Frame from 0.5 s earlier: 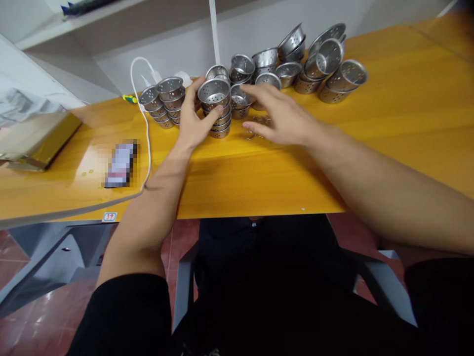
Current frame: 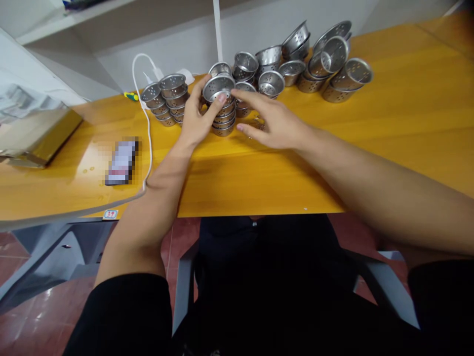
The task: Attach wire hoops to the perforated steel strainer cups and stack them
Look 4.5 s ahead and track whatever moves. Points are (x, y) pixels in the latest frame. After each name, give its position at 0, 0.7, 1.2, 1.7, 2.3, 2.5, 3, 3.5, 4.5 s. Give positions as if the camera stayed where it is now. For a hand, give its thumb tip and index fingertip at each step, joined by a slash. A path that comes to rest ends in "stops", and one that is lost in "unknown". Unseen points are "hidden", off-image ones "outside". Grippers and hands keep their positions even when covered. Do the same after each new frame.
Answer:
perforated steel strainer cup: (218, 91) (222, 85) (208, 83) (199, 76) stops
stack of steel strainer cups: (224, 118) (224, 110) (212, 102) (205, 99) stops
perforated steel strainer cup: (244, 95) (244, 95) (244, 95) (252, 100) (237, 112) (238, 111) (240, 111) (229, 101) (244, 108)
perforated steel strainer cup: (243, 111) (243, 111) (243, 111) (247, 116) (236, 130) (236, 130) (236, 130) (236, 130) (232, 123)
left hand: (223, 98)/(219, 71) (240, 108)/(244, 85) (233, 126)/(238, 113) (225, 125)/(224, 111) (246, 126)/(240, 96) (245, 129)/(242, 96) (241, 135)/(239, 97) (231, 117)/(222, 97) (240, 139)/(232, 104)
right hand: (233, 135)/(223, 94) (239, 130)/(230, 92) (245, 126)/(237, 102) (247, 117)/(245, 117) (238, 134)/(234, 120) (243, 128)/(238, 122) (246, 117)/(240, 112) (257, 133)/(263, 127) (247, 124)/(243, 124)

